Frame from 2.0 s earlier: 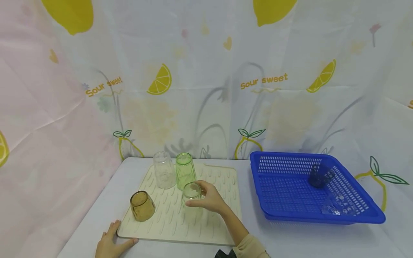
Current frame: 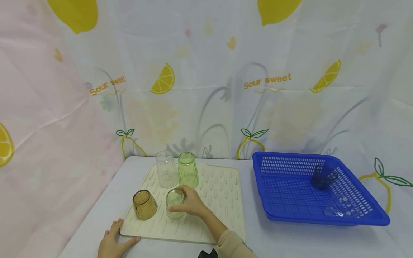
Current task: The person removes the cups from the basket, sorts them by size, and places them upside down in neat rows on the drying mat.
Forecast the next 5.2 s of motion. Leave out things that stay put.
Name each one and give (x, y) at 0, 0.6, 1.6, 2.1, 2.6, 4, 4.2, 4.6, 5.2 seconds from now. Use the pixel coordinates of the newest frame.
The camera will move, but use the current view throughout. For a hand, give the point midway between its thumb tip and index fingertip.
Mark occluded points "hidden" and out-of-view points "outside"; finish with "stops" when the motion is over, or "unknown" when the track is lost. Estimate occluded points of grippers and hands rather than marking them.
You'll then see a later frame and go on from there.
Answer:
right hand: (168, 200) (170, 201) (173, 201) (172, 201) (179, 200) (269, 162) (278, 159) (294, 154) (309, 154)

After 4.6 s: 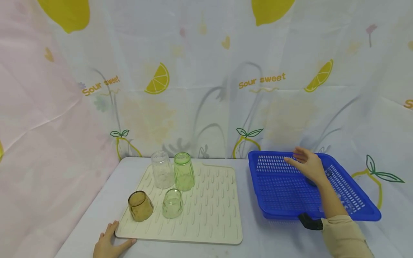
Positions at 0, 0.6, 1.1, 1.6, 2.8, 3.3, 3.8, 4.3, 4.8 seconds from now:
short smoky gray glass: (312, 180) (312, 180) (312, 180) (312, 180) (314, 175) (312, 163) (303, 156) (295, 155) (283, 157)
left hand: (121, 232) (121, 232) (121, 232) (121, 232) (120, 232) (116, 227) (116, 210) (146, 201) (174, 193)
right hand: (289, 153) (304, 153) (313, 157) (319, 163) (315, 170) (312, 158) (302, 152) (294, 150) (282, 154)

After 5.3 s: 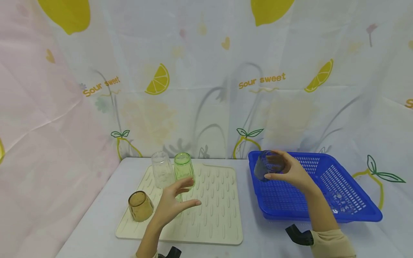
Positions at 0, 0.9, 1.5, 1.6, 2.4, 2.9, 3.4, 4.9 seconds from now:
short smoky gray glass: (267, 166) (239, 181) (230, 186) (229, 186) (230, 180) (237, 179) (235, 181) (227, 187)
left hand: (193, 190) (222, 179) (229, 183) (230, 183) (225, 179) (223, 179) (227, 188) (180, 222)
right hand: (265, 164) (235, 180) (226, 185) (225, 184) (225, 191) (240, 180) (237, 176) (225, 182)

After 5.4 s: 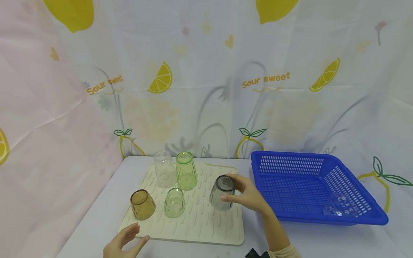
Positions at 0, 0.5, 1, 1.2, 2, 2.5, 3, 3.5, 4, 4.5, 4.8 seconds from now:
short smoky gray glass: (222, 193) (216, 198) (208, 200) (203, 202) (193, 207) stops
left hand: (139, 230) (121, 233) (126, 236) (127, 235) (125, 233) stops
right hand: (218, 188) (211, 194) (203, 195) (198, 197) (186, 204) (187, 205) (192, 207) (199, 205) (212, 201) (231, 194) (244, 191)

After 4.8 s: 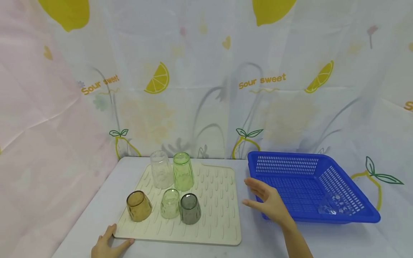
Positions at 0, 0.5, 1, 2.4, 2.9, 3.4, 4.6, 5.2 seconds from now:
tall clear glass: (333, 201) (333, 201) (333, 201) (333, 201) (333, 201) hidden (316, 185) (295, 186)
left hand: (118, 234) (118, 234) (118, 234) (119, 234) (119, 234) (120, 233) (122, 214) (148, 202)
right hand: (242, 191) (268, 187) (290, 186) (335, 192) (329, 197) unknown

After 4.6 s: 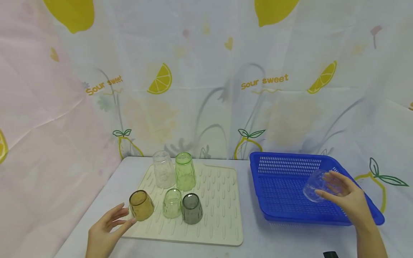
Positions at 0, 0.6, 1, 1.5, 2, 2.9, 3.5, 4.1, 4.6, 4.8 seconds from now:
tall clear glass: (318, 186) (297, 186) (282, 186) (259, 187) (241, 190) (228, 199) (226, 195) (227, 192) (235, 197) (233, 199)
left hand: (124, 213) (150, 201) (169, 195) (197, 191) (215, 190) (224, 199) (223, 194) (221, 190) (228, 203) (229, 207)
right hand: (321, 182) (298, 182) (282, 182) (257, 183) (239, 187) (226, 197) (218, 204) (229, 199) (239, 187) (236, 189)

